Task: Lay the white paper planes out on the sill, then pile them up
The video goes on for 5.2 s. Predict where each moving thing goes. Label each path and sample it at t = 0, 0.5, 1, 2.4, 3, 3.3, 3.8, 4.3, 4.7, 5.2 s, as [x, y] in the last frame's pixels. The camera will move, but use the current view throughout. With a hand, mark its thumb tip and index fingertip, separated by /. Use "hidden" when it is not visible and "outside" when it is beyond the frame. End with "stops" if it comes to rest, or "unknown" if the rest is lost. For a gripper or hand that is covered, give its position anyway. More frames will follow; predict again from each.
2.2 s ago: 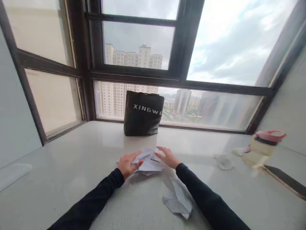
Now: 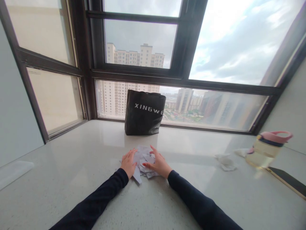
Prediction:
pile of white paper planes: [143, 164] [146, 165] [146, 146] [143, 162] [146, 168] [146, 153] [144, 165] [146, 165] [145, 166] [146, 171]
left hand: [134, 164]/[138, 152] [138, 166]/[140, 150] [124, 146]/[124, 138] [134, 153]/[132, 145] [139, 170]/[139, 153] [137, 153]/[137, 142] [133, 153]/[131, 147] [139, 160]/[140, 147] [128, 147]/[138, 143] [142, 174]/[143, 156]
right hand: [144, 165]/[149, 147] [145, 164]/[151, 149] [156, 152]/[150, 147] [159, 149]/[157, 146] [149, 167]/[151, 150] [156, 146]/[158, 138] [155, 158]/[158, 149] [155, 160]/[152, 152] [157, 150]/[153, 150] [157, 171]/[149, 150]

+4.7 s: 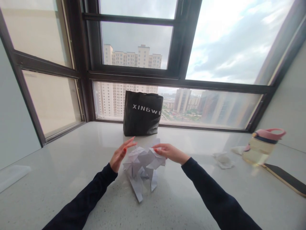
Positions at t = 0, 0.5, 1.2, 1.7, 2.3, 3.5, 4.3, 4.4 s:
pile of white paper planes: [143, 166] [145, 171] [146, 171] [146, 168] [146, 168] [141, 163] [135, 160] [132, 160]
left hand: [126, 148]/[136, 144] [141, 175]/[142, 157] [136, 158]/[137, 152] [140, 165]/[139, 149] [146, 183]/[146, 159] [153, 190]/[157, 187] [155, 182]/[158, 173] [154, 183]/[158, 173]
right hand: [155, 150]/[152, 150] [155, 171]/[147, 150] [160, 176]/[156, 150] [157, 175]/[156, 148] [159, 186]/[155, 153] [154, 163]/[155, 155] [137, 144]/[136, 142] [132, 147]/[131, 146]

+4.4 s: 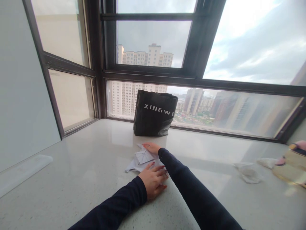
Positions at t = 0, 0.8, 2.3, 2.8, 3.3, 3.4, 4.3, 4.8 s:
pile of white paper planes: [143, 161] [139, 160] [117, 162] [114, 164] stops
left hand: [166, 188]/[170, 178] [163, 184]/[167, 175] [137, 166]/[140, 160] [138, 164]/[140, 159] [160, 182]/[159, 172] stops
right hand: [142, 147]/[141, 146] [158, 147]/[152, 150] unknown

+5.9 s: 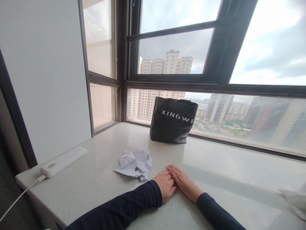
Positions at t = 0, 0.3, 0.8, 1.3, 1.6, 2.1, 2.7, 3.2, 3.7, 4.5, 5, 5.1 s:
pile of white paper planes: [135, 164] [135, 164] [135, 164] [135, 164] [135, 164] [135, 164] [143, 167] [166, 180] [168, 181] [171, 179] stops
left hand: [177, 190]/[176, 180] [177, 190]/[175, 180] [177, 190]/[175, 180] [177, 191]/[175, 180] [177, 190]/[175, 180] [169, 166]/[170, 162] [152, 160]/[147, 151] [161, 161]/[162, 151] unknown
right hand: [170, 173]/[166, 169] [170, 173]/[166, 169] [170, 173]/[166, 169] [170, 173]/[165, 169] [170, 173]/[166, 169] [169, 174]/[165, 168] [171, 172]/[170, 163] [182, 180]/[174, 172] [174, 186]/[173, 167] [185, 168]/[181, 165] [188, 165]/[187, 159] [187, 166]/[189, 160]

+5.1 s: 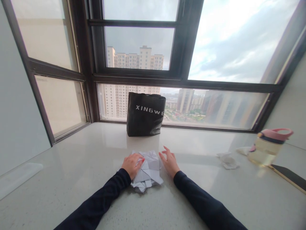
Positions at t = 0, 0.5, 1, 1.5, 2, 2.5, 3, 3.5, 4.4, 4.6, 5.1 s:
small square folded white paper plane: hidden [152, 155] [156, 145] [148, 146] [144, 156] [143, 155] [146, 157] stops
left hand: [143, 162]/[144, 161] [138, 152]/[134, 153] [137, 154]/[137, 152] [136, 156]/[140, 154] [138, 157]/[136, 148] [138, 153]/[137, 149] [142, 155]/[141, 151] [146, 158]/[143, 151] [147, 161]/[146, 158] [147, 160]/[146, 157] [146, 158]/[145, 156]
right hand: [160, 154]/[161, 148] [158, 154]/[158, 155] [164, 151]/[162, 149] [156, 160]/[151, 151] [156, 163]/[147, 157] [155, 166]/[144, 157] [155, 157]/[153, 152] [152, 158]/[154, 163] [151, 159]/[154, 164] stops

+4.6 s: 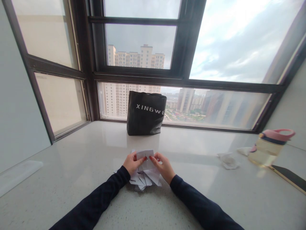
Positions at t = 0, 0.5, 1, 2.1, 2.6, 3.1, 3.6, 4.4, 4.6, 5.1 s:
small square folded white paper plane: [145, 156] [145, 157] [145, 157] [147, 156] [147, 155] [147, 154] [155, 145] [172, 148] stops
left hand: [147, 159]/[146, 156] [146, 157]/[145, 155] [145, 156]/[145, 154] [146, 157]/[146, 154] [145, 156]/[145, 155] [144, 155]/[144, 156] [142, 151]/[143, 153] stops
right hand: [151, 158]/[153, 163] [149, 160]/[153, 164] [149, 160]/[153, 165] [152, 157]/[156, 164] [151, 158]/[155, 164] [150, 158]/[154, 164] [161, 147]/[161, 154] [176, 148]/[178, 149] [174, 146]/[176, 145] [161, 161]/[157, 158]

